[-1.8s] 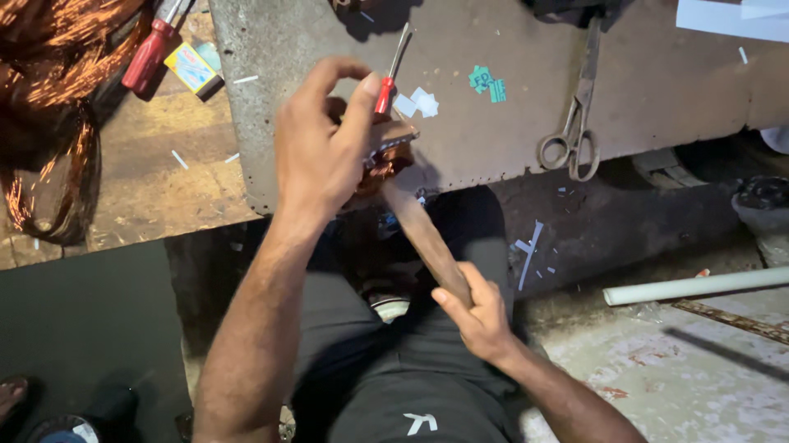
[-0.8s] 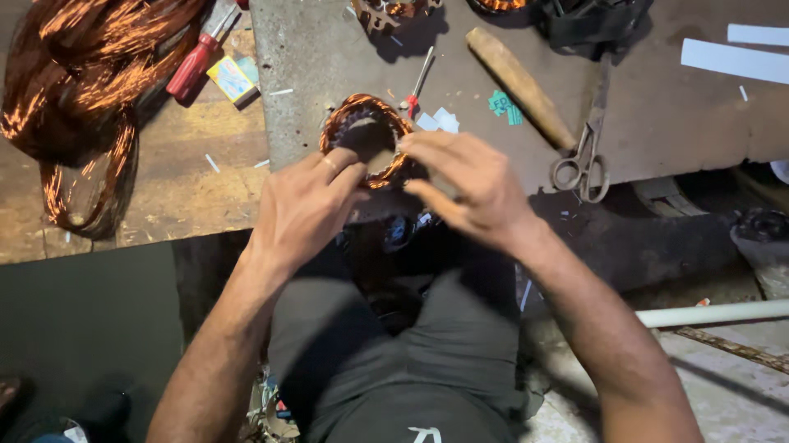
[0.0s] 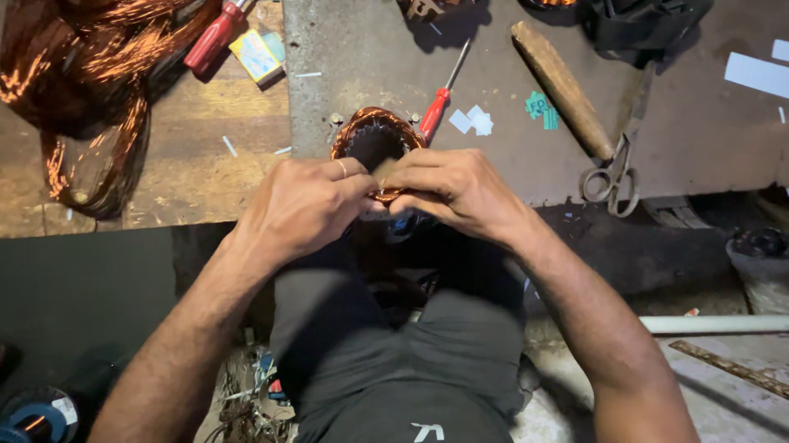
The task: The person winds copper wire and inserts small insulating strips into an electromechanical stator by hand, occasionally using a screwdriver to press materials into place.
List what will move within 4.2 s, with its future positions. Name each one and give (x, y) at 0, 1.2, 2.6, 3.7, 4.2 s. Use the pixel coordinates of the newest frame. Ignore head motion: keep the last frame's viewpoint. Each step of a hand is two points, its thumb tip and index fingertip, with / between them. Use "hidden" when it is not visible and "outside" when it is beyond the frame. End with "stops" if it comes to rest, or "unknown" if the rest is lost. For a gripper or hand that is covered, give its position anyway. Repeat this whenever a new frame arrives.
copper-wound stator: (376, 155) (388, 173) (388, 165) (374, 157) (390, 171)
left hand: (369, 202)/(366, 188) (367, 219)/(371, 199) (382, 218)/(377, 194) (381, 249)/(386, 182) (376, 229)/(372, 196)
right hand: (395, 210)/(390, 183) (390, 233)/(389, 202) (401, 218)/(400, 189) (427, 189)/(401, 170) (400, 230)/(398, 197)

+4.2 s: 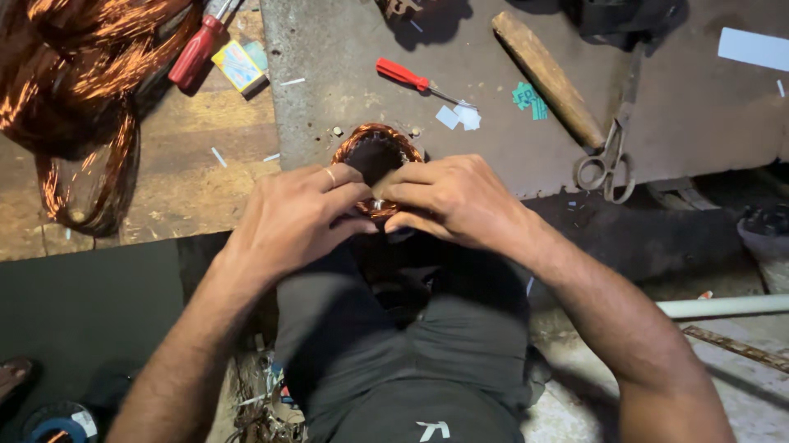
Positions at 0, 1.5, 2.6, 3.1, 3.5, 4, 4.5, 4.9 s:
copper-wound stator: (377, 171) (382, 172) (377, 176) (379, 176) (368, 174) (569, 298) (494, 297) (465, 301)
left hand: (368, 229)/(361, 197) (367, 228)/(358, 200) (357, 169)/(325, 150) (363, 153)/(340, 154) (280, 116)/(280, 118) (303, 138)/(302, 135) (292, 151)/(293, 151) (263, 166)/(264, 179)
right hand: (390, 229)/(387, 196) (392, 234)/(387, 196) (413, 161)/(422, 144) (392, 154)/(403, 144) (396, 225)/(391, 190) (616, 359)/(590, 286) (499, 281)/(506, 286) (460, 258)/(470, 256)

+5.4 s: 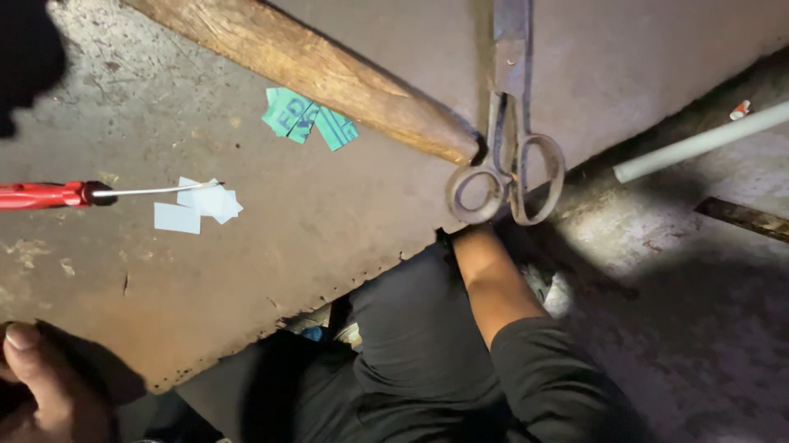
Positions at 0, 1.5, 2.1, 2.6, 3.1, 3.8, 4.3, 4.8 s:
small red screwdriver: (84, 193) (84, 193) (84, 193) (25, 170) outside (196, 381) (192, 360) (147, 384)
left hand: (32, 343)/(73, 338) (79, 336)/(68, 339) outside outside outside outside outside outside
right hand: (413, 158)/(428, 145) outside outside (55, 198)/outside outside (215, 392)/(186, 384) (207, 366)/(187, 356) outside

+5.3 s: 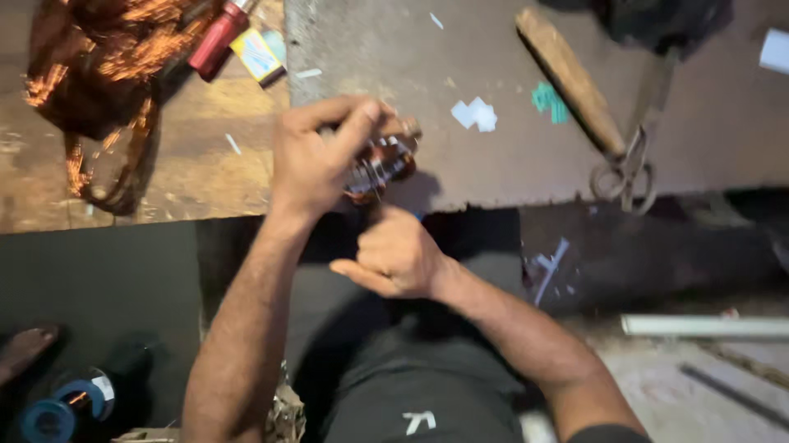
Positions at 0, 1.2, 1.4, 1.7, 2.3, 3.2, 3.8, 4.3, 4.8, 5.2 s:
copper-wound stator: (376, 160) (409, 148) (408, 152) (400, 150) (360, 160) (355, 168) (366, 173) (366, 180) (355, 185) (352, 191)
small red screwdriver: (378, 206) hidden hidden (408, 198) (469, 60) stops
left hand: (371, 108)/(380, 112) (444, 128)/(441, 121) (443, 113)/(431, 113) (430, 99)/(425, 103) (343, 164)/(316, 134) (342, 165)/(321, 139) (351, 175)/(327, 151) (366, 220)/(300, 160) (353, 244)/(292, 162) (354, 240)/(296, 160)
right hand: (328, 268)/(379, 274) (359, 244)/(391, 247) (364, 252)/(408, 256) (364, 258)/(411, 262) (417, 152)/(427, 151) (410, 176)/(419, 148) (399, 166)/(404, 142) (447, 255)/(448, 251) (461, 222)/(462, 202) (375, 268)/(371, 254)

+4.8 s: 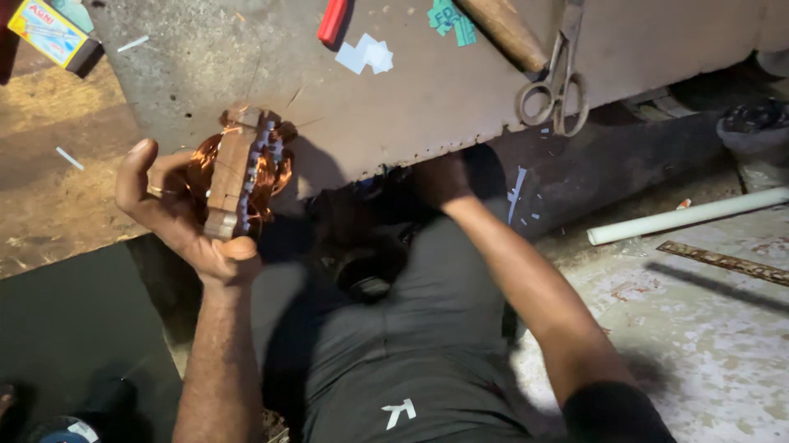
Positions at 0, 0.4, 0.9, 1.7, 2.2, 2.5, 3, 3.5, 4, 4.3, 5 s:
copper-wound stator: (239, 172) (242, 178) (219, 167) (224, 168) (206, 169) (191, 176) (190, 172) (209, 172) (195, 172) (207, 171) (205, 177)
left hand: (249, 252)/(147, 160) (246, 250)/(155, 156) (237, 242)/(139, 142) (241, 245)/(143, 143) (231, 240)/(127, 134) (219, 244)/(122, 128) (224, 242)/(122, 124) (240, 235)/(149, 128) (224, 247)/(134, 130) (237, 248)/(146, 136) (245, 245)/(148, 140)
right hand: (413, 165)/(411, 141) (328, 238)/(321, 223) (311, 222)/(313, 212) (302, 225)/(277, 201) (282, 212)/(272, 191) (277, 235)/(260, 218) (237, 150)/(205, 124) (233, 217)/(224, 188) (252, 234)/(260, 198) (229, 201)/(215, 171) (232, 176)/(221, 155)

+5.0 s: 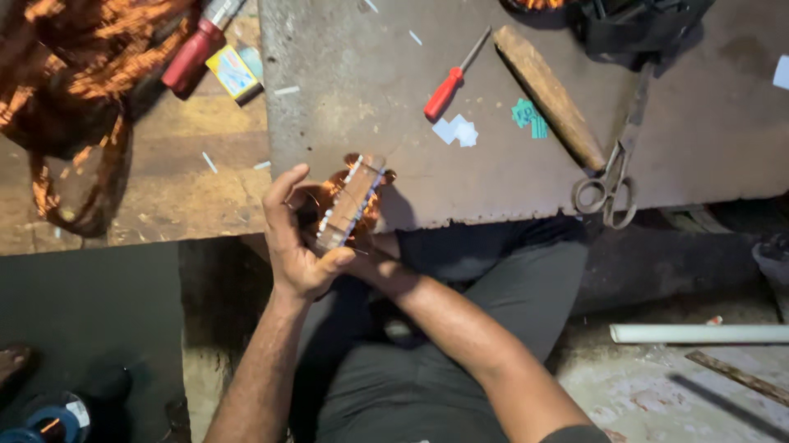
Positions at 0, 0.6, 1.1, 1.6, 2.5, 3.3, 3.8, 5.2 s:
copper-wound stator: (350, 203) (349, 208) (349, 208) (349, 208) (349, 208) (349, 208) (349, 208) (334, 209)
small copper wire coil: hidden hidden hidden hidden (395, 331) (417, 340) (403, 297) (389, 202)
left hand: (352, 260)/(297, 168) (360, 255)/(278, 155) unknown
right hand: (326, 206)/(315, 187) (347, 192)/(312, 185) (333, 240)/(335, 207) (332, 254)/(329, 223) (427, 341)/(419, 326) (526, 334)/(509, 341) (492, 285)/(473, 294) (393, 226)/(396, 218)

